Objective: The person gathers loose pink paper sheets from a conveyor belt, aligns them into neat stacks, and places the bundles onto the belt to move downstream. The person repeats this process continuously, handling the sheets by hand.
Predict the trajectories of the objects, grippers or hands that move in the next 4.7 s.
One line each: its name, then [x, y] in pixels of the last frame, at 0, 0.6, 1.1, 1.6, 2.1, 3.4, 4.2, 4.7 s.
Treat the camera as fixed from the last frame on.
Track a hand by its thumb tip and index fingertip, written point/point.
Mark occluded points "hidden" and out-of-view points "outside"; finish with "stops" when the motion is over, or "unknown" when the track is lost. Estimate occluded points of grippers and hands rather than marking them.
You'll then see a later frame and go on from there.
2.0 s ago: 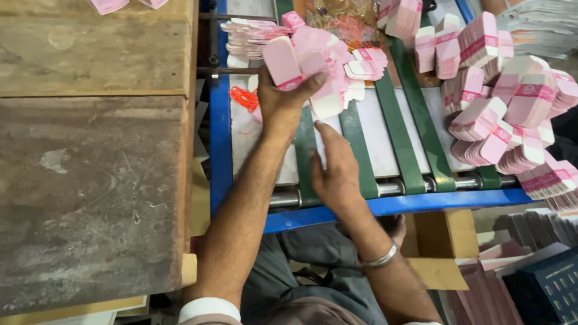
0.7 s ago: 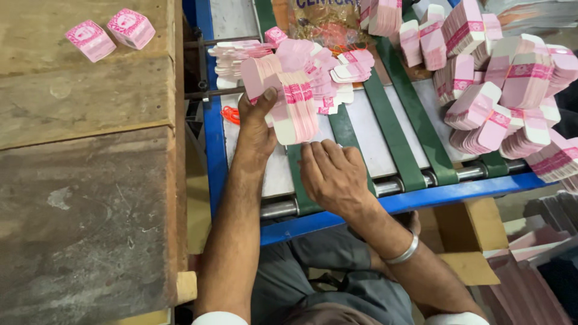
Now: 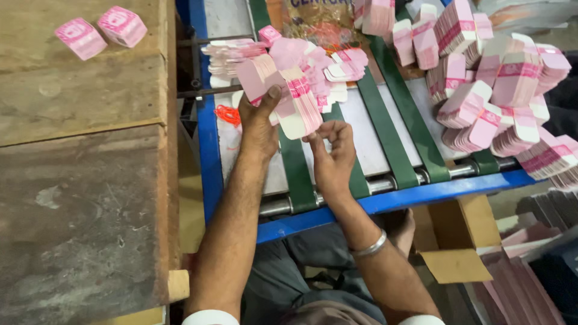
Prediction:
banded stack of pink carton blanks: [283, 95] [288, 97] [293, 100] [297, 103] [296, 99] [352, 126] [348, 120] [344, 119]
left hand: [276, 90]/[274, 74] [282, 94]/[276, 75] [283, 100]/[279, 79] [284, 103]/[284, 81] [280, 91]/[279, 78] [334, 150]/[321, 93] [346, 147]/[317, 95] [346, 148]/[318, 101]
right hand: [311, 133]/[321, 128] [317, 128]/[313, 127] [329, 123]/[325, 126] [338, 128]/[336, 129] [301, 144]/[298, 143] [358, 153]/[376, 100] [370, 124]/[374, 104] [360, 95]/[387, 46]

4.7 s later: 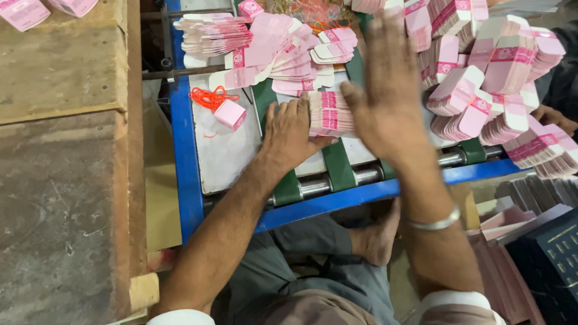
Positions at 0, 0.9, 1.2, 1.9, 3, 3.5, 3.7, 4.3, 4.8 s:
banded stack of pink carton blanks: [331, 113] [392, 79] [419, 62] [430, 77] stops
thick stack of pink carton blanks: [213, 34] [213, 34] [213, 34] [213, 34] [230, 24] [231, 22] [231, 21] [232, 15] [297, 134]
left hand: [332, 144]/[303, 92] [344, 146]/[310, 78] [330, 138]/[319, 111] [326, 139]/[315, 117] [219, 37]/[223, 21] [225, 31]/[221, 20] [221, 31]/[219, 17] [238, 32]/[228, 8] [294, 154]/[287, 127]
right hand: [348, 89]/[380, 33] [388, 92]/[419, 75] [410, 70]/[448, 47] [327, 71]/[341, 55] [345, 71]/[355, 62] [345, 71]/[356, 62] [348, 72]/[357, 63] [350, 70]/[361, 61] [356, 76]/[340, 72]

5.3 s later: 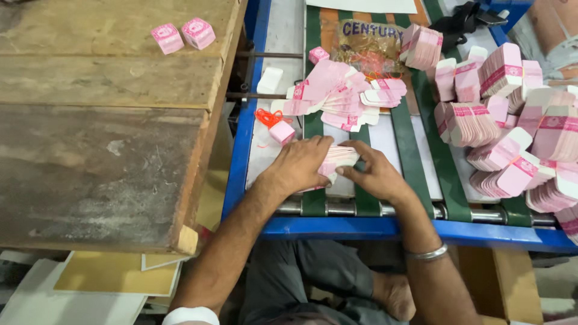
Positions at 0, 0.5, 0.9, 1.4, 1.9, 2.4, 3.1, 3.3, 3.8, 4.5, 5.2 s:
thick stack of pink carton blanks: [331, 161] [324, 160] [328, 157] [328, 160] [328, 170] [331, 174] [322, 199] stops
left hand: [327, 185]/[330, 142] [310, 180]/[296, 131] [318, 183]/[295, 135] [322, 183]/[305, 143] [325, 193]/[311, 163] [324, 194]/[314, 173] [314, 214]/[306, 185] stops
right hand: [341, 173]/[344, 148] [339, 171]/[343, 140] [338, 173]/[354, 130] [334, 174]/[342, 145] [333, 182]/[339, 160] [356, 154]/[349, 136] [318, 93]/[318, 70] [320, 87]/[319, 72] [344, 29]/[339, 33] [318, 72]/[315, 65] [324, 89]/[312, 82]

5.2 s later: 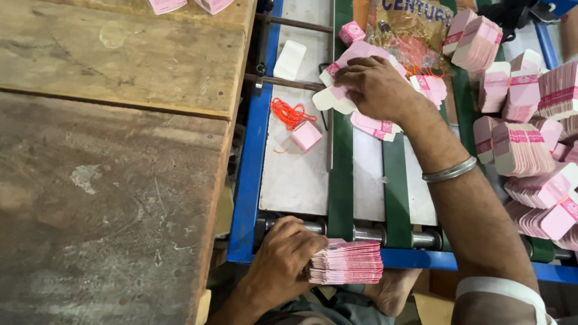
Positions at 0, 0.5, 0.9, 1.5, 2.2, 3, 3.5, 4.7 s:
thick stack of pink carton blanks: [345, 262] [346, 264] [345, 264] [346, 265] [346, 263] [342, 254] [390, 214] [400, 223]
thin bunch of pink carton blanks: [344, 77] [347, 77] [343, 72] [330, 66] [376, 84] [389, 181] [401, 183] [414, 190]
left hand: [325, 273]/[325, 240] [323, 280]/[325, 243] [327, 278]/[326, 241] [321, 280]/[329, 242] [324, 277]/[325, 242] [329, 276]/[325, 236] [372, 237]/[385, 192] [379, 243]/[400, 202]
right hand: [353, 96]/[339, 83] [365, 103]/[340, 74] [354, 102]/[338, 69] [347, 69]/[332, 55] [394, 106]/[401, 89] [409, 197]/[413, 161] [415, 202]/[424, 165] [419, 202]/[435, 179]

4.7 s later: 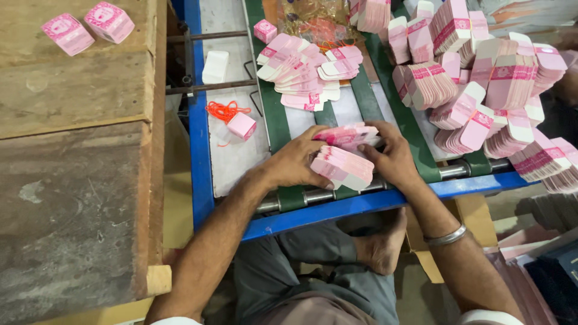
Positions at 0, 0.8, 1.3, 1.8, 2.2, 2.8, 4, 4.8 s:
thick stack of pink carton blanks: [342, 167] [341, 164] [342, 161] [342, 164] [340, 147] [332, 124] [332, 133] [338, 147]
thin bunch of pink carton blanks: [346, 136] [334, 129] [340, 132] [343, 134] [375, 114] [354, 141] hidden hidden
left hand: [330, 190]/[337, 150] [328, 186]/[336, 150] [332, 184]/[337, 147] [330, 186]/[338, 148] [334, 169]/[330, 139] [332, 146]/[311, 126] [332, 173]/[313, 133] [328, 172]/[320, 143]
right hand: [361, 147]/[367, 123] [346, 157]/[355, 122] [350, 159]/[357, 135] [354, 150]/[355, 129] [376, 132]/[381, 123] [344, 153]/[361, 141] [346, 165]/[344, 143] [342, 167]/[345, 128]

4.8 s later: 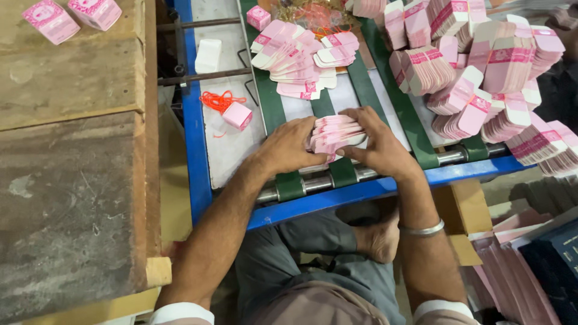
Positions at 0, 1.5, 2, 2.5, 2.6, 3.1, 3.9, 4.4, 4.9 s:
thick stack of pink carton blanks: [336, 135] [288, 150] stops
left hand: [326, 161]/[317, 131] [281, 183]/[246, 126] [284, 179]/[246, 125] [286, 178]/[246, 125] [286, 176]/[250, 126] [290, 182]/[263, 142] [292, 180]/[267, 129] [291, 176]/[274, 141] [290, 179]/[271, 140]
right hand: [340, 155]/[342, 114] [300, 177]/[312, 117] [303, 154]/[309, 117] [293, 169]/[303, 122] [291, 167]/[302, 123] [292, 168]/[297, 134] [294, 166]/[298, 134] [339, 72]/[340, 39] [338, 60]/[335, 48]

